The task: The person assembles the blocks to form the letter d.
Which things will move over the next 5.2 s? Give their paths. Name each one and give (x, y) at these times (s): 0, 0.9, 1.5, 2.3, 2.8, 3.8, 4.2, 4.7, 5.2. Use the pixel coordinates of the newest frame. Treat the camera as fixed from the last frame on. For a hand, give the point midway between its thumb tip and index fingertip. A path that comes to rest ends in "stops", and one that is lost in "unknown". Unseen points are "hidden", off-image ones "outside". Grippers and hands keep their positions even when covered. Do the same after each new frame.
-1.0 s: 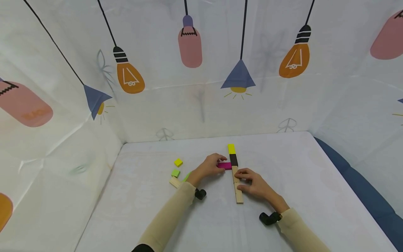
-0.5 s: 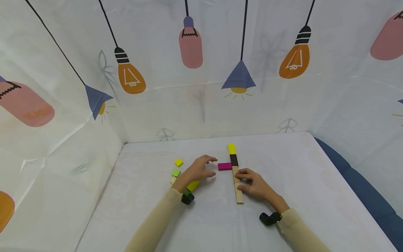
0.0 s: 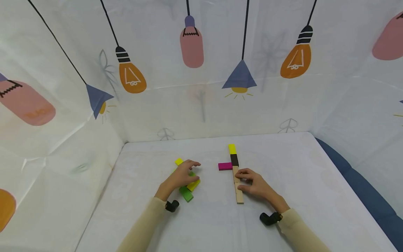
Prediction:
light green rectangular block: (191, 174) (187, 173) (188, 172) (198, 167) (206, 167) (211, 168) stops
left hand: (200, 174) (189, 173) (190, 173) (200, 168) (208, 168) (214, 170) stops

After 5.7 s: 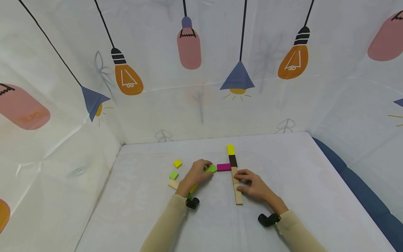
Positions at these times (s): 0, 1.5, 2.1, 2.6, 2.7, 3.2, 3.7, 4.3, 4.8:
yellow rectangular block: (193, 188) (193, 188) (193, 188) (193, 188) (193, 188) (193, 188) (193, 184) (195, 183) (197, 178)
left hand: (214, 171) (201, 179) (194, 184) (187, 191) (186, 190) (191, 186) (193, 187) (195, 186) (197, 180)

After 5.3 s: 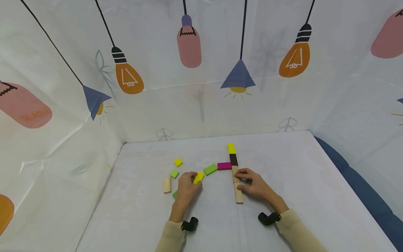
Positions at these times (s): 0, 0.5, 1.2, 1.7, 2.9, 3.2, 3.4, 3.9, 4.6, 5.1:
left hand: (199, 181) (201, 181) (202, 181) (202, 181) (200, 179) (198, 179) (194, 179) (178, 181) (164, 186) (164, 185)

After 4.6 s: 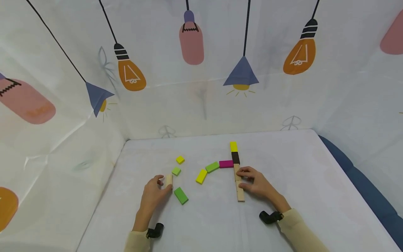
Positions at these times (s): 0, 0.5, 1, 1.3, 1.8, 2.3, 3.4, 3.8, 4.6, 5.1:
natural wood rectangular block: (169, 181) (166, 181) (166, 181) (164, 181) (174, 180) (189, 184) (194, 190) (196, 189) (200, 191) (199, 190)
left hand: (166, 183) (166, 183) (165, 185) (162, 184) (172, 182) (188, 186) (192, 191) (193, 189) (197, 191) (192, 192)

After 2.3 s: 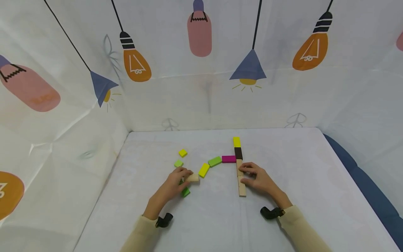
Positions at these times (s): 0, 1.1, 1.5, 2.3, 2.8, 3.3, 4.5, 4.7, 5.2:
natural wood rectangular block: (192, 178) (198, 184) (199, 183) (203, 185) stops
left hand: (191, 181) (194, 185) (196, 183) (200, 185) (195, 187) (186, 192) (182, 190) stops

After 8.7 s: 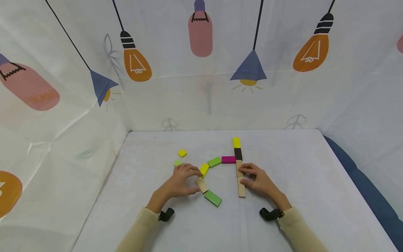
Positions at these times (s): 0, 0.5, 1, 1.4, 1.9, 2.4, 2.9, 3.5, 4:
left hand: (201, 186) (213, 200) (214, 201) (215, 199) (197, 167) (185, 153) (183, 152) (182, 153) (188, 156)

